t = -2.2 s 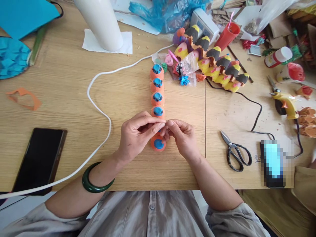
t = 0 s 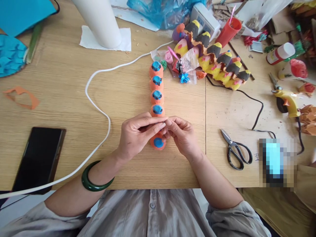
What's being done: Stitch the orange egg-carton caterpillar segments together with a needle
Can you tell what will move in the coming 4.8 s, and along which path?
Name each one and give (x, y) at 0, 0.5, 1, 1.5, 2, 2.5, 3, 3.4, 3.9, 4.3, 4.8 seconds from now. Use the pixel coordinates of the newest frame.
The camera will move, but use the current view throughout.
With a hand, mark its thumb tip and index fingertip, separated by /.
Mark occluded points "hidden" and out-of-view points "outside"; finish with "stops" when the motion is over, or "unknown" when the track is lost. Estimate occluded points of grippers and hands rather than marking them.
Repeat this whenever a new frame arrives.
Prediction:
left hand: (164, 124)/(169, 118) (162, 121)/(168, 116) (163, 123)/(167, 120) (161, 118)/(166, 116) (163, 122)/(167, 120) (162, 120)/(167, 118) (163, 121)/(166, 121) (151, 109)/(157, 110) (141, 99)/(144, 92) (142, 100)/(144, 97) (144, 105)/(146, 101)
right hand: (166, 120)/(163, 127) (168, 118)/(166, 124) (166, 119)/(163, 127) (166, 119)/(163, 125) (166, 119)/(163, 130) (167, 118)/(164, 126) (166, 118)/(163, 129) (170, 115)/(167, 124) (170, 113)/(169, 122) stops

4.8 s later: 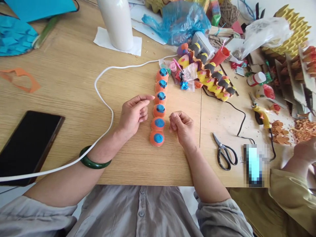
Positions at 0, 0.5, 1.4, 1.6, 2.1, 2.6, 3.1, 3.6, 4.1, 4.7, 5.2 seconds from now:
left hand: (151, 102)/(153, 99) (170, 121)/(170, 115) (164, 112)/(165, 112) (164, 111)/(164, 113) (166, 115)/(168, 114) (166, 115)/(166, 115) (166, 115)/(168, 110) (166, 118)/(167, 117) (166, 118)/(168, 114) (166, 115)/(167, 116) (166, 114)/(168, 118)
right hand: (172, 111)/(171, 120) (172, 112)/(171, 124) (173, 113)/(171, 119) (172, 112)/(171, 121) (172, 113)/(169, 123) (175, 111)/(167, 121) (171, 113)/(169, 119) (171, 114)/(168, 122) (170, 114)/(168, 122) (171, 114)/(169, 118) (167, 120)/(165, 114)

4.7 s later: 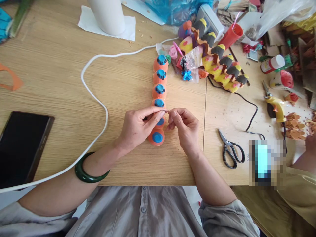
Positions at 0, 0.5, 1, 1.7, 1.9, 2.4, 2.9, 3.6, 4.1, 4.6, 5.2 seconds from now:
small black clay strand: (166, 112) (165, 110) (168, 113) (176, 111) (177, 110) (169, 115) (170, 112) (168, 113) (167, 113) (171, 114) (171, 112)
left hand: (165, 112)/(167, 113) (165, 111)/(167, 116) (164, 117)/(171, 115) (153, 107)/(162, 107) (156, 109)/(163, 108) (168, 118)/(169, 118) (163, 112)/(167, 108) (168, 116)/(168, 113) (164, 115)/(168, 109) (154, 104)/(159, 101) (153, 105)/(158, 101)
right hand: (171, 110)/(168, 115) (167, 118)/(163, 111) (169, 117)/(167, 112) (178, 105)/(175, 119) (175, 106)/(175, 121) (170, 110)/(168, 122) (171, 110)/(169, 117) (170, 111)/(169, 119) (169, 112)/(167, 117) (174, 108)/(169, 119) (174, 107)/(170, 116)

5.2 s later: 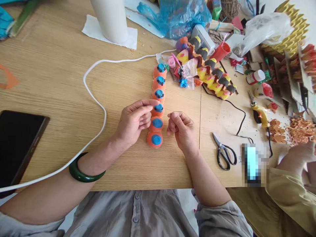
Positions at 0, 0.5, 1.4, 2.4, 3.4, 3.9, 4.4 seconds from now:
left hand: (153, 108)/(158, 105) (155, 109)/(160, 107) (163, 114)/(165, 111) (164, 113)/(164, 115) (165, 117)/(167, 117) (166, 119)/(166, 120) unknown
right hand: (173, 111)/(169, 119) (171, 112)/(169, 119) (169, 113)/(168, 120) (170, 114)/(168, 117) (168, 115)/(169, 118) (168, 115)/(169, 118) (170, 113)/(166, 119)

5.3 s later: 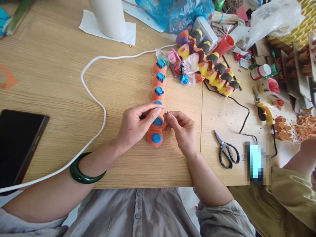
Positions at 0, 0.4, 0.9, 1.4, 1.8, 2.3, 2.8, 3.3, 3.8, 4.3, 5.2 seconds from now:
left hand: (163, 109)/(165, 110) (163, 115)/(166, 115) (164, 113)/(165, 113) (164, 114)/(164, 116) (164, 109)/(164, 113) (166, 115)/(167, 114) (166, 113)/(166, 113) (166, 113)/(167, 114) (167, 115)/(169, 117) (168, 115)/(167, 117) (167, 113)/(166, 118)

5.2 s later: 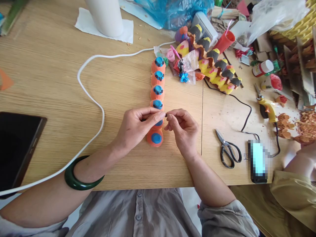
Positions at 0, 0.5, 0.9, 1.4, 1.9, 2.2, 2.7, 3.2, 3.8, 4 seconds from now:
small black clay strand: (166, 115) (165, 114) (164, 114) (169, 110) (161, 108) (159, 108) stops
left hand: (167, 113)/(165, 118) (164, 112)/(163, 118) (163, 111)/(163, 117) (153, 102)/(158, 104) (151, 109)/(159, 100) (152, 110)/(159, 100) (151, 110)/(159, 100) (151, 110)/(159, 100) (155, 110)/(159, 100) (155, 110)/(160, 100)
right hand: (167, 114)/(167, 116) (166, 114)/(167, 116) (168, 113)/(166, 112) (169, 108)/(169, 111) (160, 108)/(160, 111) (157, 108)/(158, 109) (156, 108)/(157, 109) (157, 107)/(161, 108) (166, 107)/(166, 106) (166, 108)/(165, 107)

